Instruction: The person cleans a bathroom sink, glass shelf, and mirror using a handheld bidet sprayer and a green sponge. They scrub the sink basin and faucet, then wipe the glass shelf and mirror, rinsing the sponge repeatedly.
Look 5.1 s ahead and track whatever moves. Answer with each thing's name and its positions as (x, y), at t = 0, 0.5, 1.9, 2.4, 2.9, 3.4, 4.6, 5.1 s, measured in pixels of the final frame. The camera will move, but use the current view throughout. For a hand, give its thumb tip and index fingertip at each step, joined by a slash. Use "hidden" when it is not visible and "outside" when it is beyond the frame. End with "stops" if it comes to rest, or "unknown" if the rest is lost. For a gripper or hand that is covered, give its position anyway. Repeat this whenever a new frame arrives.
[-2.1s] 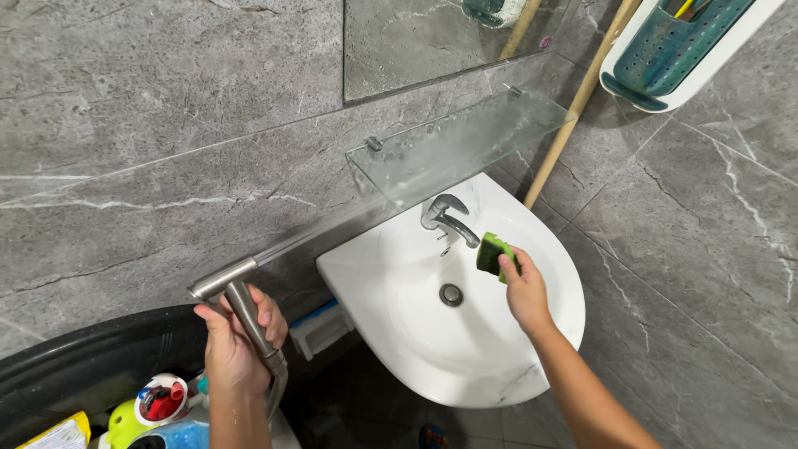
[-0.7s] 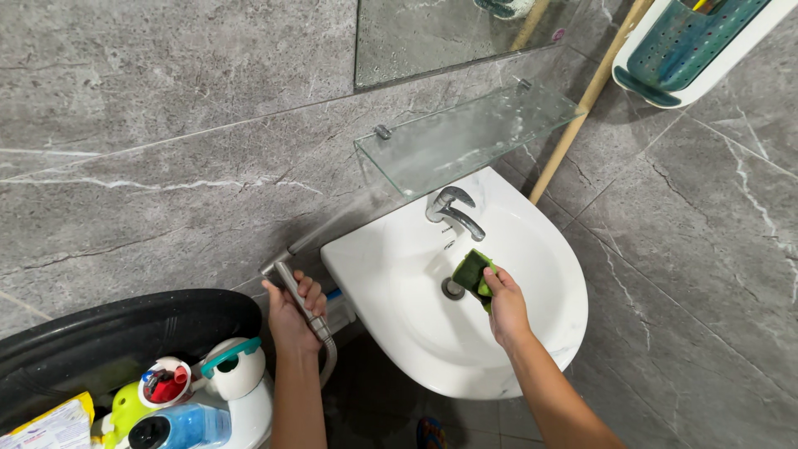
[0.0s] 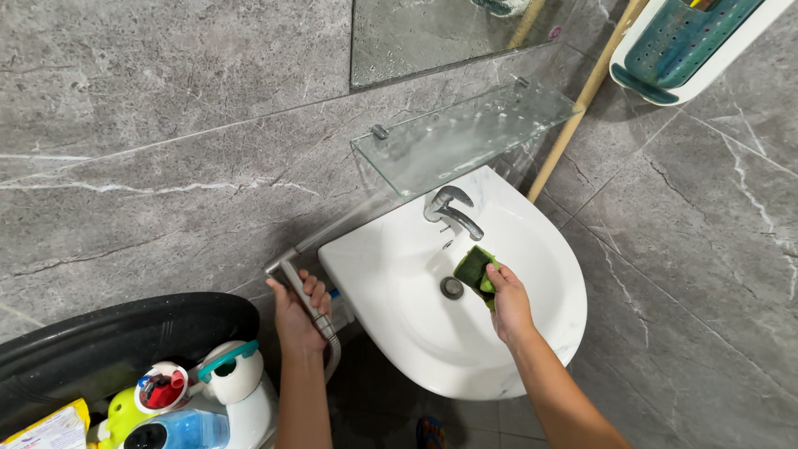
steel handheld bidet sprayer: (299, 287) (300, 285) (293, 296) (273, 318) (276, 290) (251, 283) (267, 291) (317, 285)
green sponge: (475, 271) (472, 267) (474, 270) (454, 271) (370, 225) stops
left hand: (263, 280)/(304, 277) (265, 279)/(304, 275) (259, 292)/(301, 291) (229, 310)/(285, 310) (231, 282)/(286, 279) (200, 283)/(258, 274) (223, 275)/(277, 278) (291, 267)/(330, 282)
right hand: (493, 264)/(480, 262) (490, 263)/(478, 259) (493, 266)/(479, 262) (471, 253)/(461, 253) (356, 250)/(344, 250) (342, 188)/(325, 182) (435, 147)/(429, 117) (576, 106)/(582, 96)

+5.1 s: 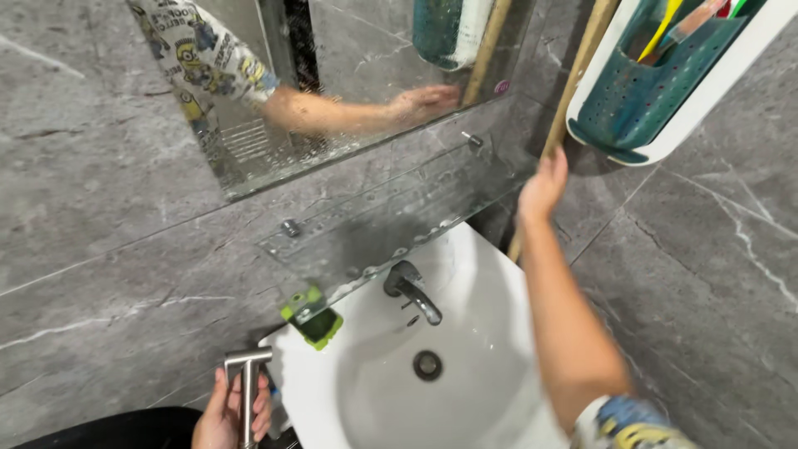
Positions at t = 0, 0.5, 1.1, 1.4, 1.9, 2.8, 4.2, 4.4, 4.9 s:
steel handheld bidet sprayer: (248, 389) (239, 403) (207, 408) (261, 393) (267, 384) (310, 391) (297, 366) (297, 362) (302, 359)
green sponge: (313, 317) (313, 317) (313, 317) (303, 304) (304, 369) (344, 350) (323, 49) (249, 118) (327, 100)
left hand: (218, 371)/(264, 383) (204, 385)/(252, 396) (162, 396)/(218, 398) (227, 382)/(271, 393) (236, 374)/(276, 386) (291, 376)/(315, 393) (313, 366)/(311, 375) (316, 364)/(313, 376) (320, 361)/(315, 373)
right hand: (547, 160)/(554, 147) (521, 201)/(461, 165) (284, 367)/(273, 351) (303, 331)/(296, 312) (308, 358)/(302, 351) (359, 332)/(348, 330) (343, 52)/(352, 39) (295, 144)/(289, 117) (327, 121)/(345, 107)

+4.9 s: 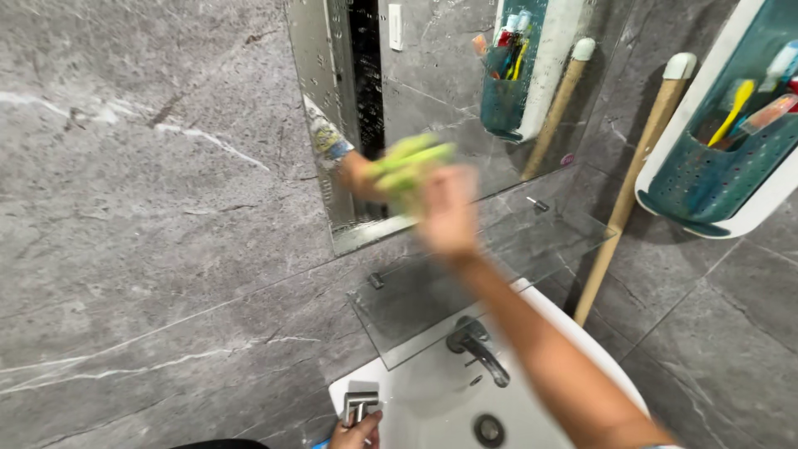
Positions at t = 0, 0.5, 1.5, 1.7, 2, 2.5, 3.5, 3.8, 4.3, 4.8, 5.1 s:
steel handheld bidet sprayer: (359, 409) (354, 418) (354, 426) outside outside outside outside hidden hidden hidden hidden
green sponge: (418, 172) (456, 161) (396, 209) (330, 288) outside (229, 430) (271, 403) (420, 195) outside outside outside
left hand: (379, 413)/(374, 426) (372, 421)/(370, 430) outside/(341, 433) outside outside outside outside (230, 384)/(191, 324) (403, 129)/outside outside outside
right hand: (415, 189)/(431, 178) (450, 164)/(455, 149) (392, 201)/(398, 179) (348, 308)/(344, 303) outside (265, 446)/(252, 438) (303, 422)/(294, 413) (414, 242)/(420, 220) (504, 25)/outside outside outside

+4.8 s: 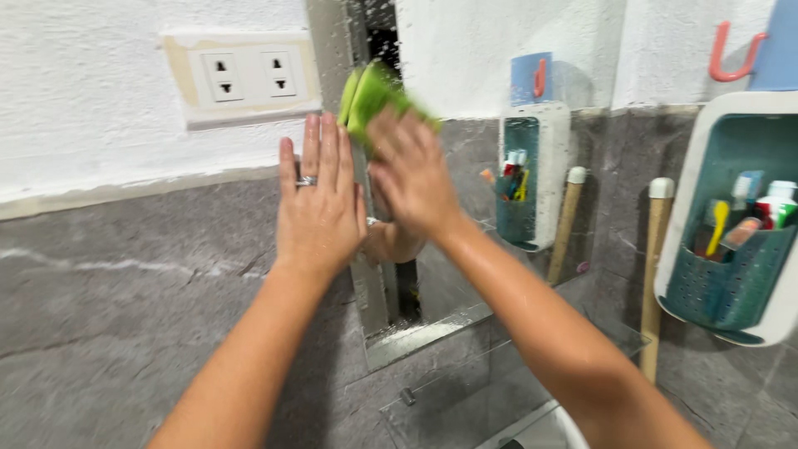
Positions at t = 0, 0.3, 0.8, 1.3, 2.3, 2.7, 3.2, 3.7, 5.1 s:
green sponge: (389, 107) outside outside outside outside (418, 76) (435, 162) (490, 185) (382, 299)
left hand: (358, 192)/(340, 132) (366, 146)/(353, 87) (383, 139)/(367, 81) (391, 148)/(375, 91) (394, 146)/(374, 93) (389, 141)/(368, 83) (387, 135)/(374, 77) (398, 123)/(379, 75) (358, 248)/(352, 203)
right hand: (401, 147)/(410, 129) (372, 94)/(384, 34) (377, 27)/outside outside (461, 14)/outside (441, 111)/(441, 87) (473, 183)/(470, 164) (506, 211)/(494, 200) (412, 327)/(422, 284)

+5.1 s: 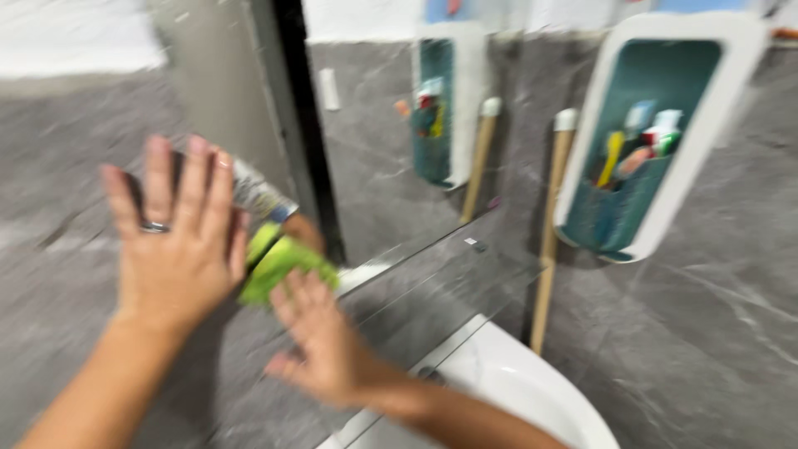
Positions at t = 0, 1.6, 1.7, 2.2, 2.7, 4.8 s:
green sponge: (289, 268) (378, 122) (505, 102) (502, 112) (442, 206) (296, 235)
left hand: (244, 217)/(225, 160) (252, 275)/(220, 211) (261, 279)/(225, 214) (267, 275)/(227, 211) (274, 285)/(228, 213) (265, 269)/(231, 207)
right hand: (328, 294)/(336, 246) (341, 221)/(349, 161) (452, 105)/(478, 89) (447, 122)/(473, 102) (418, 244)/(435, 211) (337, 243)/(339, 228)

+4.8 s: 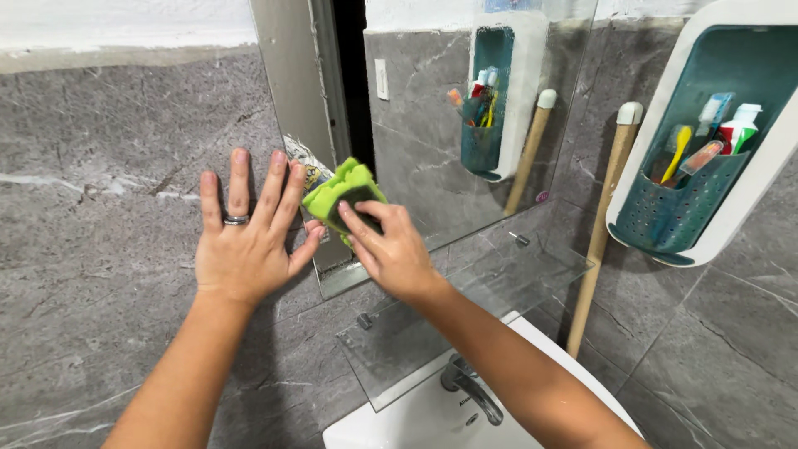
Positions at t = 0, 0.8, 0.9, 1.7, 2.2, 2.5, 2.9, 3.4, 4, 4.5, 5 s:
green sponge: (348, 202) (498, 23) (430, 30) outside outside outside outside outside outside outside (367, 196)
left hand: (321, 225)/(299, 163) (319, 225)/(297, 164) (319, 225)/(296, 163) (318, 223)/(297, 163) (316, 173)/(291, 101) (325, 110)/(290, 28) (328, 113)/(295, 31) (330, 107)/(297, 23) (336, 116)/(301, 41) (327, 102)/(291, 24) (279, 137)/(268, 68)
right hand: (384, 213)/(387, 200) (462, 56)/(488, 32) (421, 81)/(446, 53) (357, 16)/outside (295, 1)/outside outside outside outside outside outside (384, 238)/(381, 211)

